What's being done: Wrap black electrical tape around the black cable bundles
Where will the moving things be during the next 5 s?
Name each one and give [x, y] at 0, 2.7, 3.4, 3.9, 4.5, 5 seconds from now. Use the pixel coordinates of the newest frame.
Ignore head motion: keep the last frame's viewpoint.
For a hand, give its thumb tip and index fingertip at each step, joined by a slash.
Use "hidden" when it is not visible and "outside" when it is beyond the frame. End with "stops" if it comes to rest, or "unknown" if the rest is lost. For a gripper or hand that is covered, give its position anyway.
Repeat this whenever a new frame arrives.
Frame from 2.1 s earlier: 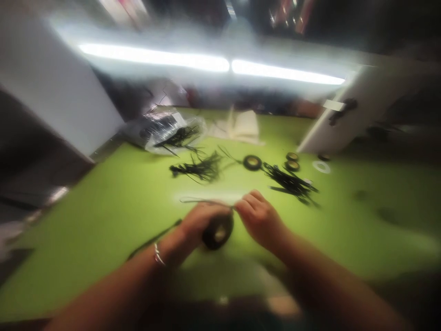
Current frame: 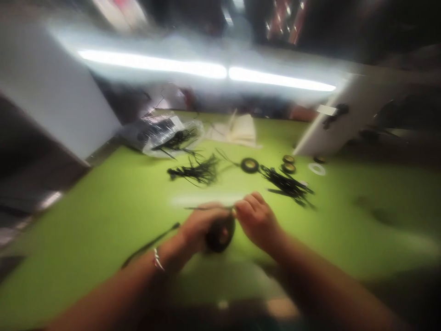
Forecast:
black electrical tape roll: [220, 234] hidden [214, 236] [216, 229] [217, 226] [218, 233]
thin black cable bundle: [223, 209] [230, 206] stops

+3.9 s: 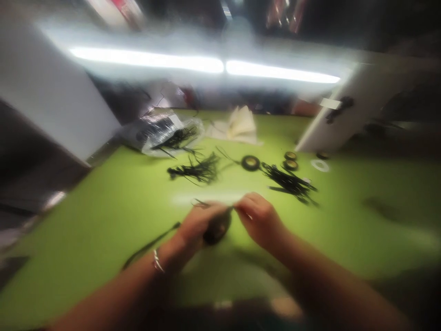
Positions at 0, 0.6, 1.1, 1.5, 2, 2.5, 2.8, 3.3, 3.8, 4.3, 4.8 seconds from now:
left hand: [229, 205]/[224, 220] [226, 198]/[224, 220] [227, 204]/[223, 215] [230, 207]/[228, 212] [233, 213]/[236, 208] [229, 209]/[233, 211] [228, 204]/[229, 211] [234, 212]/[233, 210] [227, 201]/[229, 215] [228, 208]/[229, 213] [234, 212]/[233, 210]

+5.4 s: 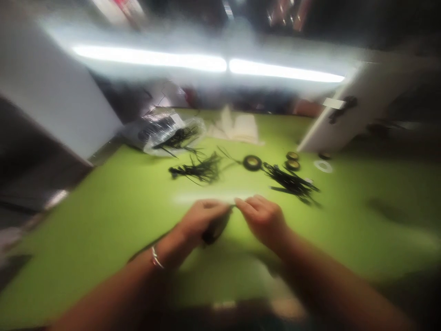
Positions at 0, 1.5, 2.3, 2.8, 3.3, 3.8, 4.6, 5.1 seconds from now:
black electrical tape roll: [216, 229] hidden [219, 232] [220, 227] [220, 239] [223, 236] [227, 233] [232, 212]
thin black cable bundle: [234, 205] [233, 208] [236, 206] [236, 207] [236, 210] [238, 210] [241, 216] [248, 203]
left hand: [231, 205]/[231, 215] [232, 206]/[229, 210] [233, 208]/[233, 214] [234, 210]/[234, 210] [233, 215]/[230, 218] unknown
right hand: [245, 206]/[236, 202] [235, 213]/[233, 214] [245, 207]/[237, 205] [242, 209]/[238, 214] [242, 210]/[235, 209] [238, 211]/[234, 211] [237, 218]/[244, 225] [240, 206]/[242, 216]

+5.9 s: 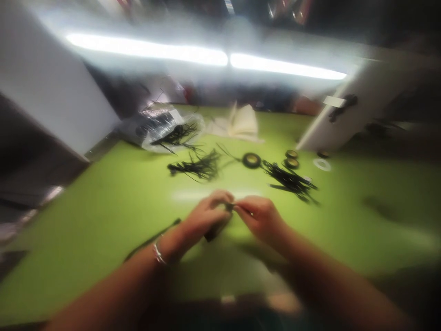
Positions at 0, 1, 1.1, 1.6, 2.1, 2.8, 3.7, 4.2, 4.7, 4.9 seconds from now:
black electrical tape roll: [217, 228] [215, 228] [217, 226] [219, 229] [220, 230] [217, 232] [226, 234] [226, 237] [227, 241] [227, 242]
thin black cable bundle: [244, 210] [242, 207] [244, 206] [242, 212] [246, 211] [249, 208] [238, 225] [266, 240] [303, 261] [293, 227]
left hand: [229, 214]/[231, 207] [230, 205]/[226, 213] [228, 203]/[223, 212] [232, 207]/[228, 213] [231, 211]/[234, 208] [232, 203]/[230, 216] [235, 222]/[229, 229] unknown
right hand: [236, 208]/[236, 215] [238, 206]/[237, 211] [240, 206]/[239, 213] [234, 213]/[237, 219] [239, 207]/[235, 212] [240, 209]/[234, 206] [234, 226]/[242, 229] unknown

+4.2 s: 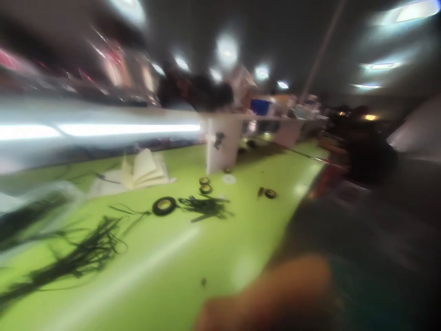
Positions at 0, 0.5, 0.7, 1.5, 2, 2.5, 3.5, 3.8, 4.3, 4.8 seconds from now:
black electrical tape roll: outside outside outside outside [133, 313] [130, 323] [123, 328] [137, 312] outside [145, 313]
thin black cable bundle: [186, 300] [221, 290] [208, 260] [169, 267] [188, 212] hidden hidden hidden hidden hidden
thin black cable bundle: [136, 213] [136, 213] [136, 213] [136, 213] [136, 213] [140, 214] [80, 323] [101, 296] [113, 283] [108, 282]

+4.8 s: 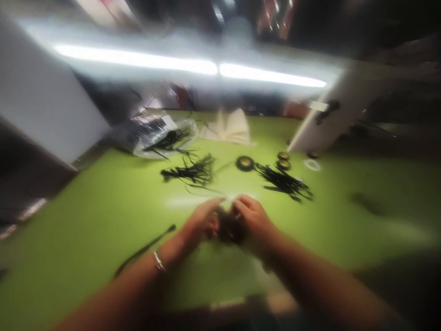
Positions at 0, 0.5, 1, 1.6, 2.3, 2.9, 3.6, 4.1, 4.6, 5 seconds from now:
black electrical tape roll: [229, 227] [232, 217] [232, 222] [230, 213] [229, 211] [230, 211] [230, 210] [220, 212] [231, 223] [231, 222]
thin black cable bundle: [219, 193] [233, 201] [225, 208] [214, 202] [206, 216] [206, 212] [206, 211] [213, 203] [224, 209] [224, 212]
left hand: [223, 201]/[226, 199] [221, 209]/[231, 200] [230, 212]/[226, 221] [216, 197]/[219, 209] [219, 204]/[217, 188] [218, 202]/[218, 202] [219, 202]/[220, 202] [216, 201]/[220, 204] [222, 211]/[228, 210] [228, 212]/[228, 214]
right hand: [233, 202]/[234, 212] [238, 203]/[237, 207] [233, 207]/[233, 213] [232, 211]/[234, 193] [229, 219]/[229, 200] [230, 220]/[227, 203] [231, 219]/[229, 201] [234, 214]/[231, 202] [232, 210]/[226, 211] [233, 212]/[229, 214]

